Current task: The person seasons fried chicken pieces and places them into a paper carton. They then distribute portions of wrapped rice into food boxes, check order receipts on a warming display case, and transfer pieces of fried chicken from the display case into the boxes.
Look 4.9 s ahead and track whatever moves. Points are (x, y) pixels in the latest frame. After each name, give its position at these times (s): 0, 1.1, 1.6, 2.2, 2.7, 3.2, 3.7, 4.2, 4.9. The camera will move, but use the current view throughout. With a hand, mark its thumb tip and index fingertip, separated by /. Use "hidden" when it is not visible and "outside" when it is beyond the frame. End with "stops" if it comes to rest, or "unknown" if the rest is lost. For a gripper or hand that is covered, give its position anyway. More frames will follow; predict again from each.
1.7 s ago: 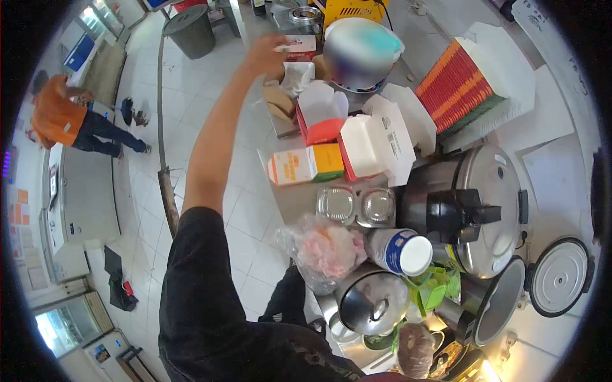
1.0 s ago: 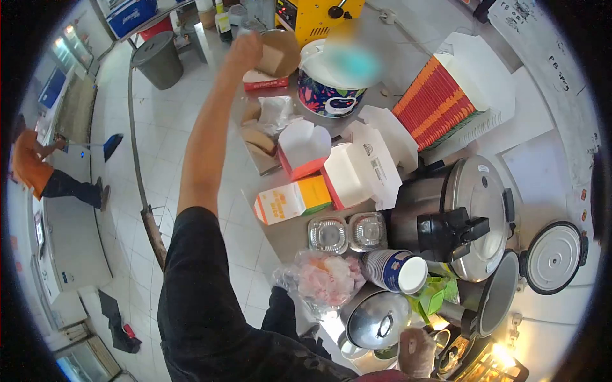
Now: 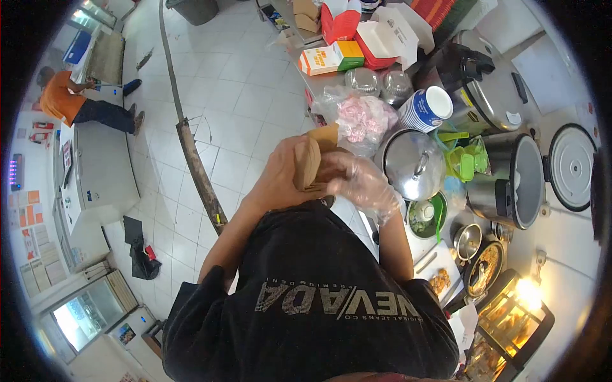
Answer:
brown paper carton: (323, 153) outside outside (445, 228) (449, 269) (452, 275) (465, 295) (449, 295) (456, 293)
stack of brown paper cartons: (307, 162) outside outside hidden hidden hidden hidden hidden hidden
fried chicken pieces: (439, 282) (439, 282) (439, 282) (439, 282) (439, 282) (443, 273) (454, 286) (428, 285) (434, 280)
left hand: (325, 194)/(306, 136) outside outside (376, 222)/(421, 187) (419, 274)/(438, 248) (434, 286)/(444, 258) (440, 295)/(458, 276) (427, 298)/(433, 277) (431, 294)/(441, 274)
right hand: (322, 177)/(322, 169) (425, 44)/(427, 48) (399, 31)/(396, 39) (425, 223)/(415, 232) (441, 288)/(456, 287) (439, 280)/(455, 271) (460, 290)/(457, 283) (460, 293)/(460, 286) (469, 273)/(469, 271)

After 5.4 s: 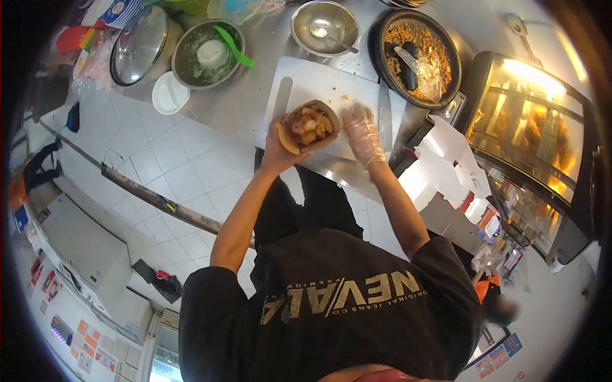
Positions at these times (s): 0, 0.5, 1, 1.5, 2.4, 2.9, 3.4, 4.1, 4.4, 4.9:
brown paper carton: (309, 127) (309, 127) (311, 128) (311, 124) (316, 114) (317, 125) (325, 123) stops
fried chicken pieces: (310, 126) (308, 126) (311, 126) (310, 124) (315, 111) (313, 127) hidden hidden hidden (320, 125)
left hand: (311, 152)/(289, 114) (315, 155)/(281, 115) (313, 154)/(286, 116) (296, 138)/(288, 143) (304, 128)/(297, 131) (247, 113)/(246, 106) (111, 23)/(119, 20) outside outside outside
right hand: (351, 121)/(349, 111) (341, 122)/(335, 113) (351, 128)/(352, 123) (344, 139)/(349, 136) (313, 139)/(317, 140) (320, 109)/(323, 113) outside (178, 3)/outside outside outside

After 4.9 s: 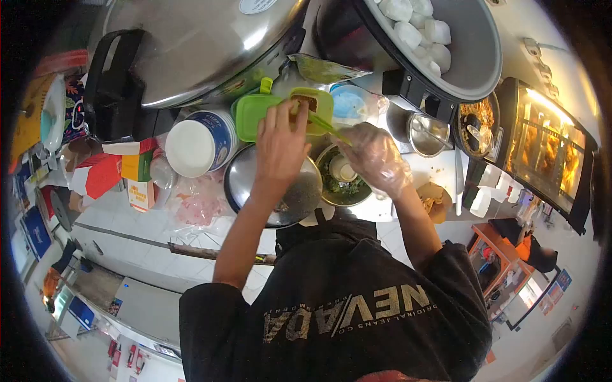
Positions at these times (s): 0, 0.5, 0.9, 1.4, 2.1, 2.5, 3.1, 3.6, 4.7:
green seasoning container: (311, 111) (387, 156) (439, 209) (453, 227) (433, 215) (436, 220) (440, 224) (438, 211) (415, 226)
long lime-green spoon: (325, 125) (418, 185) (454, 229) (453, 224) (462, 229) (455, 229) (460, 242) (444, 225) (410, 207)
left hand: (307, 134)/(305, 107) (392, 186)/(418, 135) (448, 232)/(476, 217) (458, 247)/(481, 235) (435, 234)/(455, 218) (435, 238)/(456, 222) (444, 237)/(463, 224) (450, 220)/(452, 214) (414, 243)/(416, 228)
right hand: (340, 147)/(342, 135) (426, 206)/(433, 201) (460, 252)/(467, 245) (470, 234)/(463, 230) (473, 238)/(470, 236) (460, 246)/(464, 244) (476, 261)/(477, 260) (465, 245)/(462, 242) (451, 254)/(459, 236)

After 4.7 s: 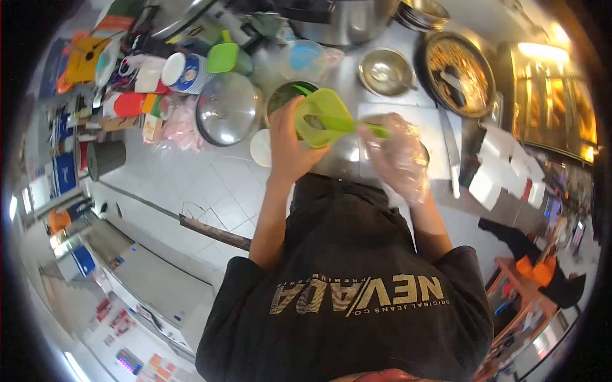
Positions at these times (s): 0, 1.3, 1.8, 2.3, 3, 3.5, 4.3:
brown paper carton: hidden (413, 153) (418, 160) (421, 157) stops
fried chicken pieces: hidden (410, 152) (416, 158) (419, 154) stops
green seasoning container: (322, 117) (258, 51) stops
long lime-green spoon: (344, 125) (249, 38) stops
left hand: (327, 141)/(302, 99) (401, 161)/(392, 167) (407, 162)/(398, 165) (405, 161)/(401, 162) (412, 163)/(407, 164) (413, 162)/(405, 164) (411, 168)/(404, 170)
right hand: (368, 143)/(378, 119) (432, 167)/(434, 163) (433, 169)/(435, 171) (433, 168)/(434, 168) (436, 172)/(438, 175) (445, 168)/(449, 165) (439, 171)/(441, 170)

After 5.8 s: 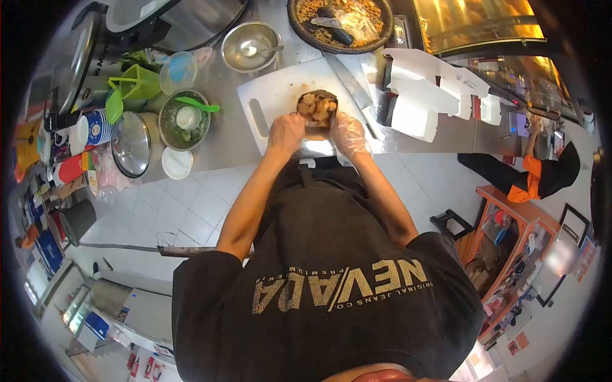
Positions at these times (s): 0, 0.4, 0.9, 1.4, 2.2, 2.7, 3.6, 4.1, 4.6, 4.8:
brown paper carton: (317, 112) (324, 114) (461, 161) (494, 140) (502, 138) (507, 138) (543, 153) stops
fried chicken pieces: (317, 108) (324, 111) (461, 163) (494, 140) (502, 138) (508, 138) (543, 153) stops
paper order receipt: hidden hidden hidden hidden hidden (505, 150) (524, 144) stops
left hand: (302, 118)/(295, 124) (306, 118)/(299, 126) (445, 156)/(431, 159) (535, 144)/(536, 140) unknown
right hand: (332, 118)/(336, 121) (337, 129)/(342, 128) (460, 168)/(458, 168) (495, 147)/(492, 148) (503, 141)/(500, 141) (509, 141)/(505, 140) (539, 160)/(538, 160) (540, 163)/(539, 162) (505, 146)/(501, 142) (498, 138)/(497, 138)

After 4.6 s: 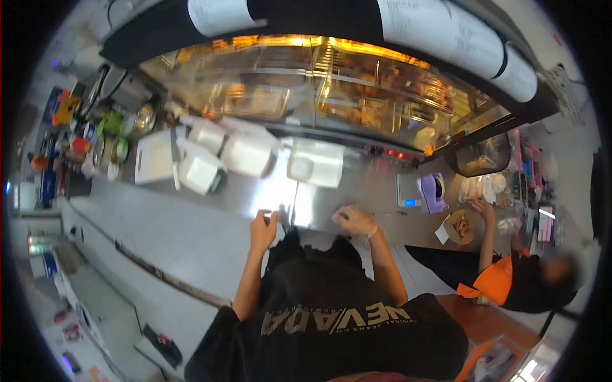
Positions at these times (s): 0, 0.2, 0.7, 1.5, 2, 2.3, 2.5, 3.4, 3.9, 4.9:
white food box with wrapped rice: (316, 164) (316, 164) (316, 164) (316, 164) (316, 164) (316, 164) (315, 168) (355, 168) stops
large white and red food box: (248, 153) (248, 153) (248, 153) (248, 153) (248, 153) (242, 161) (244, 155) (253, 153) (264, 150) (264, 150)
small white food box: (206, 137) (206, 137) (206, 137) (206, 137) (206, 137) (206, 137) (206, 137) (206, 137) (208, 136) (188, 138)
left hand: (276, 213)/(270, 215) (265, 190)/(257, 195) (272, 174)/(263, 181) (313, 170)/(302, 140) (301, 204)/(295, 180) (257, 185)/(252, 179) (261, 174)/(260, 173) (275, 172)/(273, 166) (217, 180)/(215, 181) (212, 190)/(209, 192)
right hand: (337, 217)/(342, 214) (331, 206)/(341, 209) (336, 213)/(344, 219) (339, 181)/(349, 185) (343, 205)/(351, 208) (338, 190)/(349, 196) (335, 181)/(345, 185) (331, 175)/(343, 179) (220, 151)/(228, 151) (192, 180)/(203, 181)

